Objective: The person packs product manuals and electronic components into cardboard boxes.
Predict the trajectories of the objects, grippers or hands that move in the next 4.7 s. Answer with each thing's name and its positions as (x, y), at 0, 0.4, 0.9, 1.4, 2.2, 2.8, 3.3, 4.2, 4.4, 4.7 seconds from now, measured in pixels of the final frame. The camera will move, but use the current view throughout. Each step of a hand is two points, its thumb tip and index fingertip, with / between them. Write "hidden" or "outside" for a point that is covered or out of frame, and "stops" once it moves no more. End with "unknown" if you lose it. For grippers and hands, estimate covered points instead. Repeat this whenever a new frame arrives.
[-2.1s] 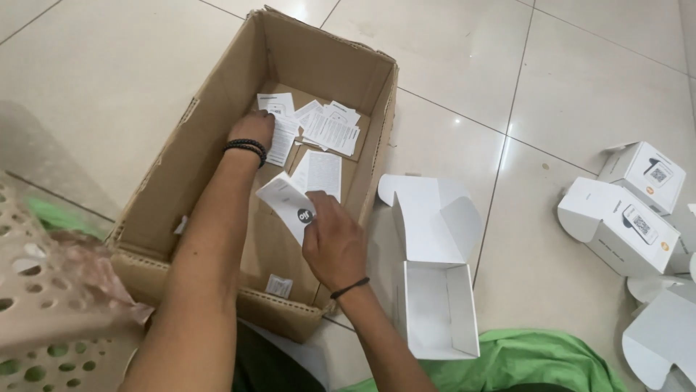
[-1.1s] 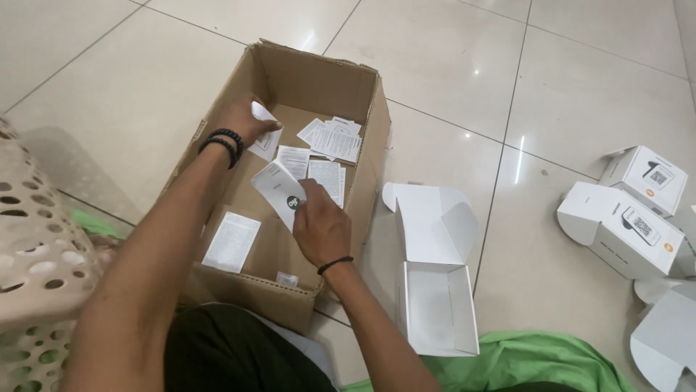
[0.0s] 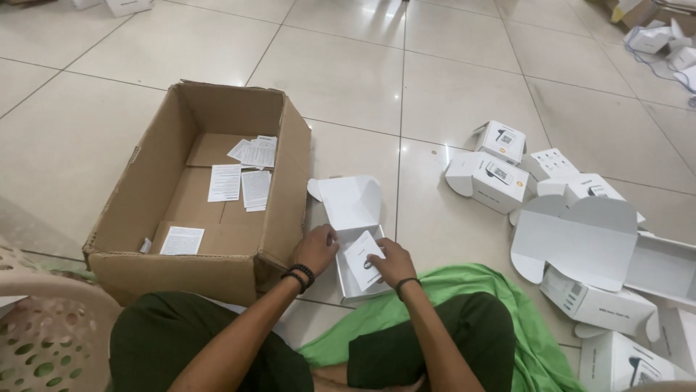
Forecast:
narrow folded white cardboard insert: hidden hidden hidden hidden hidden outside outside (375, 263) (367, 258) (367, 258)
left hand: (338, 244)/(333, 238) (345, 246)/(339, 243) (521, 327)/(521, 310) outside outside outside outside (370, 249)/(367, 239) (362, 254)/(361, 236) (293, 271)/(284, 241)
right hand: (369, 257)/(373, 247) (368, 261)/(378, 240) (531, 338)/(538, 313) outside outside outside outside (400, 311)/(399, 293) (397, 310)/(396, 295) (330, 313)/(327, 299)

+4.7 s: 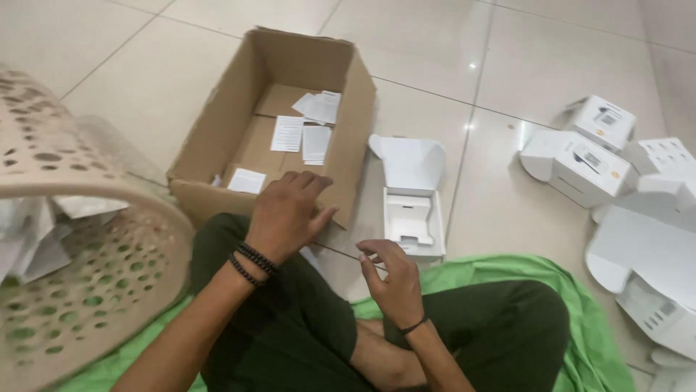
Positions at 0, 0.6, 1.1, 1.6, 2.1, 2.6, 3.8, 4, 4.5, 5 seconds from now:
white cardboard tray insert with notches: hidden outside (27, 228) (155, 247) (423, 200) (421, 205) (417, 212) (413, 214) (408, 217) (407, 215)
left hand: (331, 212)/(327, 184) (76, 228)/(57, 221) (18, 240)/outside (79, 250)/(41, 259) (368, 169)/(383, 185) (407, 202)/(396, 177) (397, 228)/(393, 178) (392, 229)/(389, 180) (384, 237)/(391, 190) (380, 235)/(389, 188)
right hand: (361, 257)/(359, 245) (120, 289)/(111, 276) (132, 288)/(121, 277) (264, 231)/(237, 220) (471, 215)/(455, 193) (453, 196)/(450, 171) (422, 230)/(441, 192) (418, 231)/(435, 195) (412, 245)/(421, 212) (411, 245)/(419, 212)

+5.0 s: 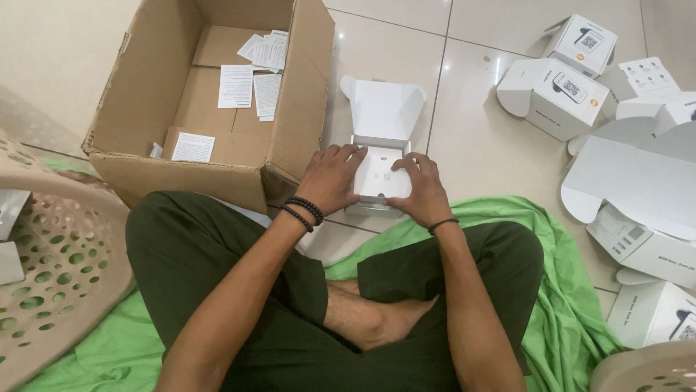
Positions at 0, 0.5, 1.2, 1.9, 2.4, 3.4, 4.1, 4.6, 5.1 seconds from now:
white product box with hinged lid: (382, 148) (382, 148) (382, 148) (364, 154) (373, 161) (398, 168) (396, 167) (395, 167) (393, 151)
white cardboard tray insert with notches: (382, 174) (376, 172) (369, 178) (363, 182) (366, 187) (381, 196) (376, 199) (385, 192) (396, 168)
left hand: (355, 197)/(362, 146) (349, 192)/(354, 143) (353, 197)/(346, 151) (348, 204)/(343, 162) (360, 203)/(355, 158) (358, 211)/(356, 190) (358, 212)/(357, 190) (367, 207)/(365, 173) (383, 160)/(376, 145)
right hand: (389, 205)/(396, 169) (382, 200)/(390, 168) (377, 208)/(381, 173) (374, 209)/(374, 176) (362, 205)/(370, 164) (362, 211)/(371, 185) (363, 218)/(365, 190) (397, 215)/(408, 158) (416, 177)/(440, 145)

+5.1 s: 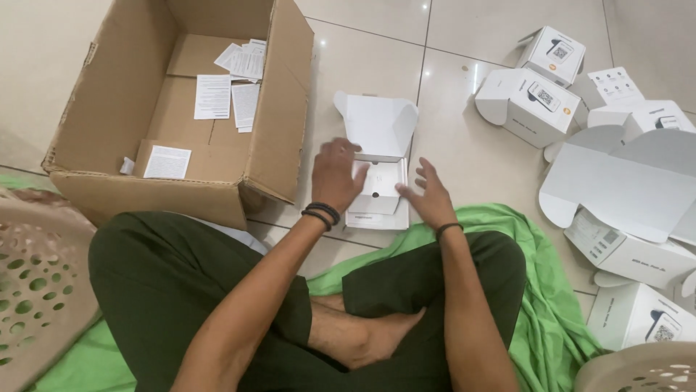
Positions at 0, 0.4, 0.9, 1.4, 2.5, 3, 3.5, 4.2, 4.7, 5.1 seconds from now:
white product box with hinged lid: (376, 163) (380, 162) (388, 167) (385, 176) (390, 181) (405, 168) (424, 103) outside hidden hidden
left hand: (366, 174)/(359, 159) (340, 105)/(354, 123) (324, 126)/(349, 134) (366, 145)/(368, 131) (364, 161)/(358, 143) (370, 182)/(367, 152) (363, 196)/(356, 152) (350, 222)/(356, 157) (363, 215)/(362, 165) (375, 205)/(374, 191)
right hand: (399, 190)/(422, 158) (444, 114)/(418, 122) (482, 149)/(441, 136) (430, 164)/(432, 147) (436, 163)/(437, 146) (419, 176)/(438, 154) (430, 143)/(451, 141) (324, 109)/(323, 104) (373, 164)/(369, 156) (439, 195)/(440, 184)

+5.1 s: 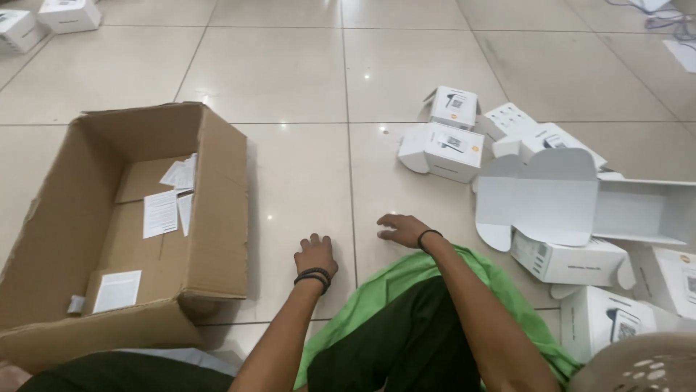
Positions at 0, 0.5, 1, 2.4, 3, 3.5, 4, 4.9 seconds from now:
white product box with hinged lid: (587, 205) (586, 201) (550, 205) (357, 208) (322, 224) stops
white leaflet with dense text: (117, 291) (117, 291) (117, 291) (117, 291) (117, 291) (123, 294) (103, 254) (109, 229)
white printed instruction leaflet: (160, 213) (160, 213) (160, 213) (160, 213) (160, 213) (160, 213) (160, 213) (176, 202)
left hand: (328, 260)/(325, 247) (439, 256)/(432, 236) (422, 251)/(415, 236) (338, 246)/(323, 216) (211, 203)/(212, 198) (134, 305)/(148, 257) (134, 240)/(134, 234) (157, 211)/(152, 217)
right hand: (382, 236)/(382, 225) (557, 200)/(578, 186) (553, 207)/(553, 201) (372, 254)/(389, 238) (275, 271)/(275, 238) (132, 269)/(133, 261) (127, 260)/(130, 216) (149, 230)/(149, 221)

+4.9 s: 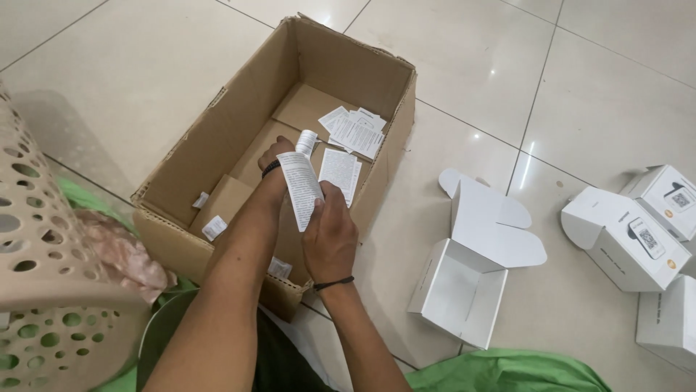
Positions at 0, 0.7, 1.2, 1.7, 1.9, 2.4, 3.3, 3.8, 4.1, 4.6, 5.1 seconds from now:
white leaflet with dense text: (301, 189) (337, 159) (271, 182) (318, 173) (372, 184) (482, 276) (461, 310) (461, 310) (461, 310) (461, 310) hidden
white printed instruction leaflet: (306, 144) (300, 155) (293, 171) (285, 188) (332, 200) hidden hidden hidden hidden hidden hidden
small white sachet: (201, 200) hidden hidden hidden (311, 143) (440, 236) hidden hidden hidden hidden hidden
narrow folded white cardboard insert: hidden hidden hidden hidden hidden hidden hidden hidden hidden outside (642, 387)
left hand: (286, 145)/(277, 147) (295, 165)/(309, 151) (220, 174)/(220, 173) (231, 166)/(228, 169) (304, 155)/(301, 161) (453, 253)/(442, 245) outside outside outside outside (601, 381)/(638, 361)
right hand: (320, 198)/(321, 184) (332, 174)/(343, 160) (281, 198)/(289, 185) (312, 187)/(321, 171) (361, 197)/(372, 174) (473, 270)/(484, 258) outside outside outside outside outside

